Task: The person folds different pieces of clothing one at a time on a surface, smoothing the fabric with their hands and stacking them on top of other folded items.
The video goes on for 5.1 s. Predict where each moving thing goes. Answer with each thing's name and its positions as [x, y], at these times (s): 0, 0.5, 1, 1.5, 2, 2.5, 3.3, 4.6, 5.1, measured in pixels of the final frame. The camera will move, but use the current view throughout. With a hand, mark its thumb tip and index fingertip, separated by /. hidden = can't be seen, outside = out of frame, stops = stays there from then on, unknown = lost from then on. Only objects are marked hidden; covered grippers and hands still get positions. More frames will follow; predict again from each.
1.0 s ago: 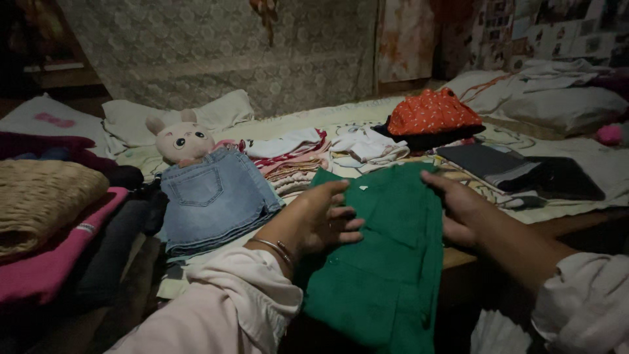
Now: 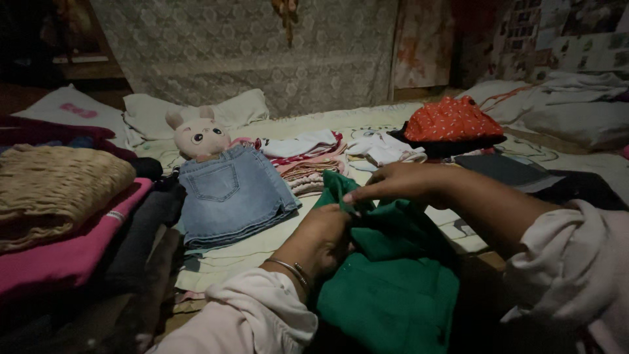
green trousers: [390, 265] [384, 258] [398, 261] [394, 255] [398, 215] [405, 184] [336, 209] stops
left hand: [356, 214]/[362, 207] [360, 218]/[360, 210] [376, 208]/[371, 218] [351, 187]/[363, 199] [354, 134]/[364, 148] [280, 143]/[288, 130] [280, 153]/[271, 135] [429, 179]/[414, 156] [442, 218]/[398, 184]
right hand: [353, 200]/[373, 190] [400, 194]/[396, 200] [404, 199]/[401, 200] [395, 182]/[392, 190] [397, 124]/[384, 147] [453, 79]/[448, 81] [467, 185]/[461, 171] [419, 244]/[400, 235] [426, 170]/[424, 159]

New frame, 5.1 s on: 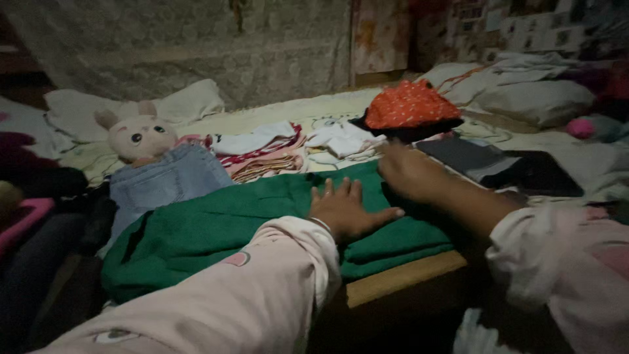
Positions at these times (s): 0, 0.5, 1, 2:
left hand: [401, 213]/[356, 178] [390, 199]/[347, 178] [419, 176]/[387, 159] [326, 188]/[306, 198]
right hand: [384, 162]/[382, 150] [378, 179]/[387, 165] [378, 201]/[369, 176] [400, 162]/[400, 149]

